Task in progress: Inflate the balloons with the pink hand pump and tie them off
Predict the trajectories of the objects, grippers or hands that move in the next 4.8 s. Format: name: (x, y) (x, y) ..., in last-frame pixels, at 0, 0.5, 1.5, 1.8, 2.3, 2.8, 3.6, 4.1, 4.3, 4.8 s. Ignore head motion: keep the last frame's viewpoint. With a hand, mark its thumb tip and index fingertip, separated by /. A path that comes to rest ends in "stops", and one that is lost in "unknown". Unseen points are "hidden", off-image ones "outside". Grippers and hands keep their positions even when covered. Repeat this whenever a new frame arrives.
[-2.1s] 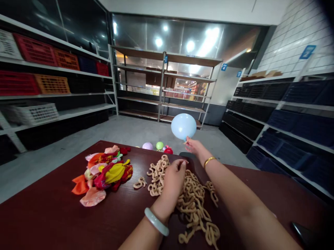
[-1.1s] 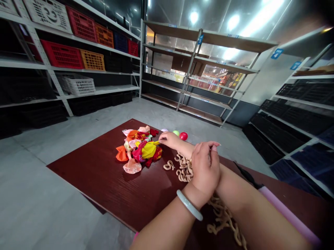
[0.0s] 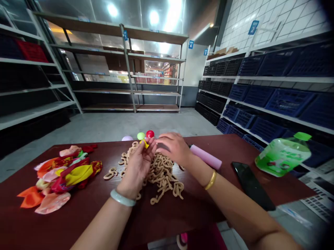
yellow Hello Kitty balloon: (146, 144) (132, 140) (147, 143) (147, 143) (144, 141) (142, 141) (144, 144) (95, 141) (99, 139) (129, 140)
pink hand pump: (204, 156) (195, 146) (179, 156) (181, 154) (180, 156) (180, 158) (180, 158) (179, 154) (179, 153) (175, 158)
left hand: (146, 141)/(148, 139) (131, 139)/(132, 133) (153, 142)/(154, 140) (156, 143)/(157, 142) (151, 140)/(155, 139) (151, 140)/(151, 139) (156, 144)/(157, 144) (118, 137)/(118, 139) (122, 138)/(122, 140) (149, 142)/(148, 144)
right hand: (159, 147)/(159, 142) (188, 152)/(190, 145) (171, 161)/(175, 152) (173, 159)/(175, 150) (171, 162)/(173, 153) (170, 164)/(173, 154) (170, 165)/(173, 154) (173, 159)/(175, 148) (175, 158)/(176, 149) (168, 162)/(171, 155)

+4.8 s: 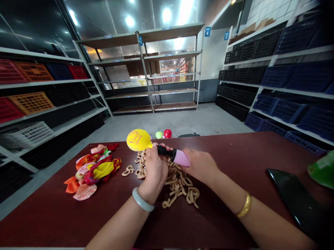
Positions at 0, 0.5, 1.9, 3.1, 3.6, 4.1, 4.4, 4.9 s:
yellow Hello Kitty balloon: (139, 140) (113, 140) (132, 139) (113, 137) (122, 141) (124, 134) (97, 142) (130, 140)
left hand: (158, 142)/(158, 144) (135, 139)/(136, 141) (156, 143)/(155, 145) (141, 139)/(142, 142) (147, 143)/(148, 146) (148, 142)/(149, 145) (129, 139)/(129, 143) (156, 147)/(158, 150)
right hand: (180, 164)/(184, 155) (185, 162)/(188, 153) (180, 164)/(181, 154) (183, 163)/(185, 153) (186, 164)/(187, 155) (182, 165)/(184, 155) (186, 162)/(187, 153) (184, 166)/(184, 156)

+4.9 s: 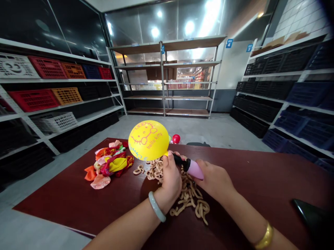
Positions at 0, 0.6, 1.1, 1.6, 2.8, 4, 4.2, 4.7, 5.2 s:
yellow Hello Kitty balloon: (149, 140) (121, 136) (150, 140) (127, 134) (120, 136) (124, 134) (121, 132) (147, 134) (143, 130)
left hand: (171, 151)/(173, 154) (146, 140)/(146, 143) (173, 150)/(173, 153) (153, 140)/(153, 144) (148, 138)/(148, 142) (155, 140)/(155, 143) (147, 139)/(146, 141) (170, 147)/(169, 149) (167, 145)/(167, 147)

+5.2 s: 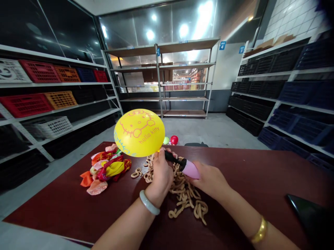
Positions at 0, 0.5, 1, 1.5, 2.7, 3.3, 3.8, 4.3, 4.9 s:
yellow Hello Kitty balloon: (139, 133) (115, 136) (144, 138) (146, 137) (153, 135) (142, 133) (134, 134) (148, 126) (182, 133)
pink hand pump: (195, 172) (201, 171) (197, 173) hidden (199, 177) (199, 176) (215, 164) (228, 165) (233, 177)
left hand: (165, 147)/(164, 149) (146, 142)/(145, 145) (170, 150)/(169, 152) (171, 152)/(172, 153) (176, 153)/(177, 154) (167, 146)/(168, 148) (154, 147)/(153, 148) (159, 147)/(157, 151) (188, 161)/(184, 169)

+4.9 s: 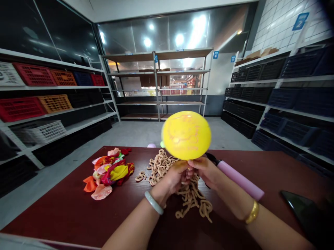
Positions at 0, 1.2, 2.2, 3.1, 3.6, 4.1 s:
yellow Hello Kitty balloon: (186, 135) (140, 125) (141, 138) (156, 126) (154, 130) (161, 135)
beige elastic tie: hidden hidden hidden (167, 136) (162, 148) (164, 149)
left hand: (193, 162)/(189, 169) (148, 144)/(148, 147) (144, 142)/(145, 147) (157, 143)/(158, 147) (160, 144)/(160, 147) (165, 146)/(164, 151)
right hand: (188, 161)/(190, 167) (161, 153)/(161, 153) unknown

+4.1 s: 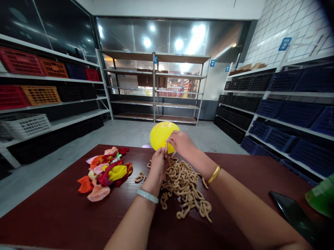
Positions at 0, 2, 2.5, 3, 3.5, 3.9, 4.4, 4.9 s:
yellow Hello Kitty balloon: (164, 136) (155, 129) (178, 132) (182, 136) (179, 138) (179, 137) (179, 136) (180, 133)
beige elastic tie: (166, 150) (166, 147) (170, 152) (178, 160) (178, 162) (181, 160) (179, 158) (178, 159)
left hand: (168, 147)/(166, 152) (166, 149)/(162, 149) (171, 149)/(172, 153) (177, 153)/(179, 154) (180, 157)/(181, 159) (181, 156)/(183, 157) (180, 154)/(182, 153) (180, 156)/(182, 154)

